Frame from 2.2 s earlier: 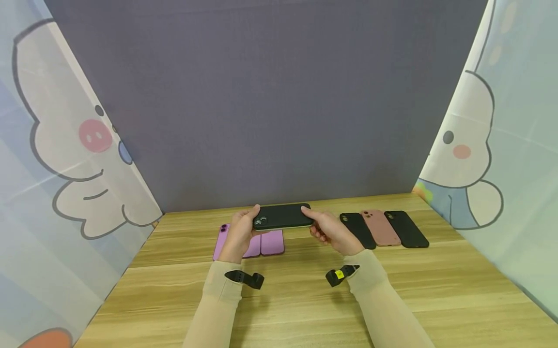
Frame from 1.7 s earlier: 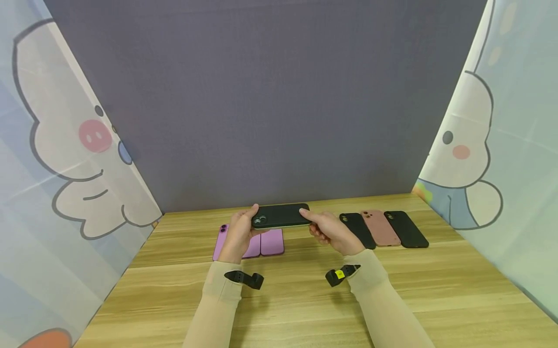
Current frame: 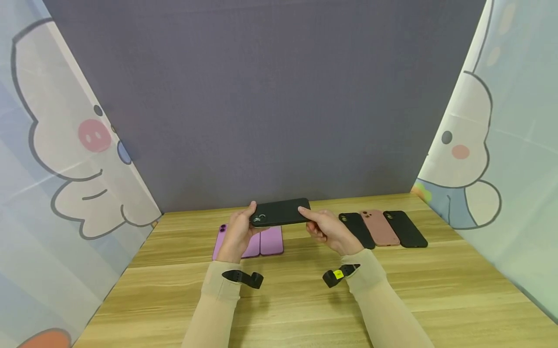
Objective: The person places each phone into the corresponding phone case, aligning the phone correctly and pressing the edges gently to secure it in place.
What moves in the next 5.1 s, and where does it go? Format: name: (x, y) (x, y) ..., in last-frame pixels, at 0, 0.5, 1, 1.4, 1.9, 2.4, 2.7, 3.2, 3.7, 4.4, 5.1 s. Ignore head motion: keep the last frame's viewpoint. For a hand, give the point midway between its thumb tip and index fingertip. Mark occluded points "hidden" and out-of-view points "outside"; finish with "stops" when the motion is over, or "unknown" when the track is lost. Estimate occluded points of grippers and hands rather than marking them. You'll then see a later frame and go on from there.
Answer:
right hand: (307, 222) (306, 223) (304, 221) (306, 218) (311, 216) (312, 215) (312, 215) (313, 214) (315, 213) (312, 215) (311, 214)

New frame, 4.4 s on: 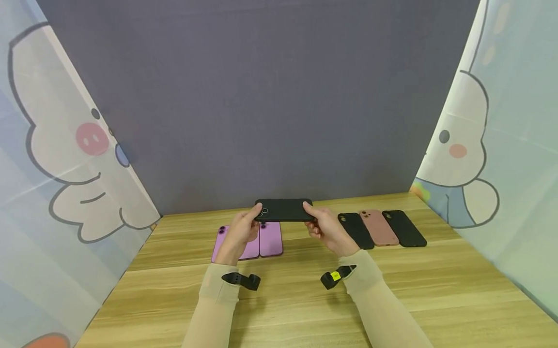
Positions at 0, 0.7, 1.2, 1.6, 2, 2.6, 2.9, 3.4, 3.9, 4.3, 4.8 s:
left hand: (254, 218) (259, 211) (257, 211) (259, 212) (259, 213) (256, 213) (267, 217) (263, 217) (261, 217) (266, 219) (268, 215)
right hand: (310, 215) (309, 215) (306, 210) (310, 206) (311, 207) (312, 206) (308, 207) (304, 213) (299, 211) stops

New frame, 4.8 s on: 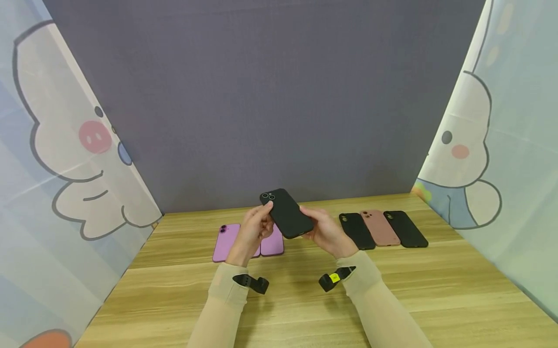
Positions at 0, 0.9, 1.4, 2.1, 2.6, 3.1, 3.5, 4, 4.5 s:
phone in black case: (287, 213) (285, 213) (288, 217) (287, 218) (281, 223) (276, 227) (267, 229) (248, 234) (232, 238)
left hand: (269, 214) (271, 219) (276, 221) (276, 214) (289, 231) (279, 236) (270, 244) (248, 249) (233, 252)
right hand: (298, 212) (296, 212) (294, 212) (294, 215) (291, 225) (286, 230) (284, 234) (304, 236) (326, 236)

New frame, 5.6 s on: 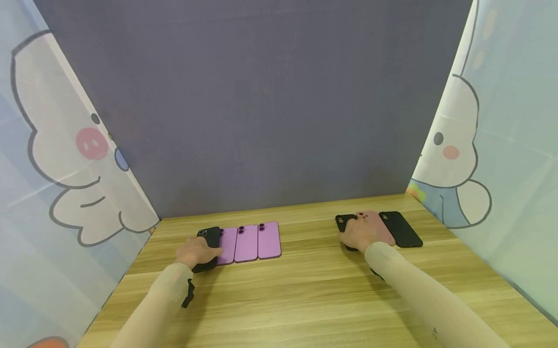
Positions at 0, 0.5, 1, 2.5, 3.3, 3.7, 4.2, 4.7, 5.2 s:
phone in black case: (206, 248) (201, 247) (199, 247) (196, 247) stops
left hand: (207, 254) (199, 255) (199, 255) (197, 244) (219, 245) stops

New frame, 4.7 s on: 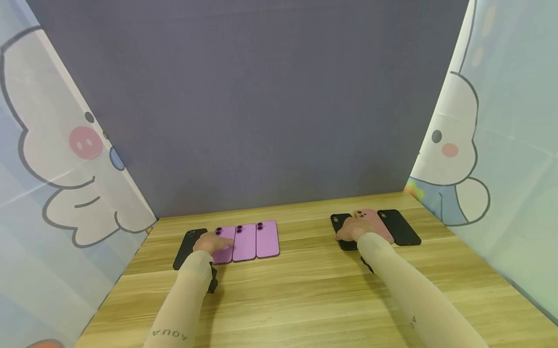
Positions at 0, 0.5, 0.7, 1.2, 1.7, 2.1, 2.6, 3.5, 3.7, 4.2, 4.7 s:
purple phone: (222, 245) (222, 243) (222, 242) (222, 242) (221, 242) (224, 240) (235, 235) (252, 233) (255, 235) (260, 233) (268, 227)
black phone case: (346, 231) (346, 231) (346, 231) (347, 232) (346, 232) (344, 232) (335, 231) (318, 229) (313, 229) (308, 226) (301, 223)
left hand: (218, 245) (215, 246) (213, 247) (205, 243) (205, 242) (204, 242) (219, 239) (237, 238) (240, 240) (246, 238) (254, 232)
right hand: (343, 239) (343, 240) (343, 243) (345, 235) (344, 237) (341, 240) (332, 235) (319, 238) (314, 237) (311, 234) (299, 230)

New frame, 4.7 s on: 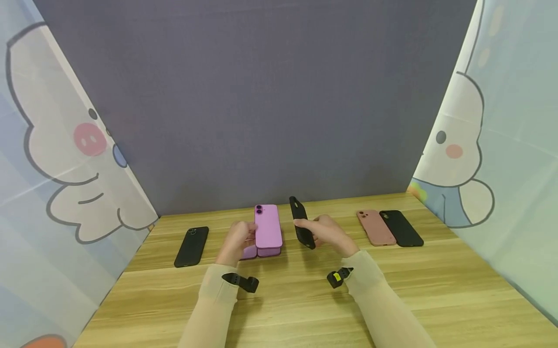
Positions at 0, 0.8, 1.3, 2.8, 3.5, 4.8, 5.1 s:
purple phone: (269, 226) (276, 219) (279, 219) (282, 219) stops
black phone case: (303, 222) (297, 215) (295, 213) (293, 213) (293, 215) (290, 219) (290, 219)
left hand: (255, 231) (263, 223) (265, 223) (272, 223) stops
right hand: (299, 229) (294, 222) stops

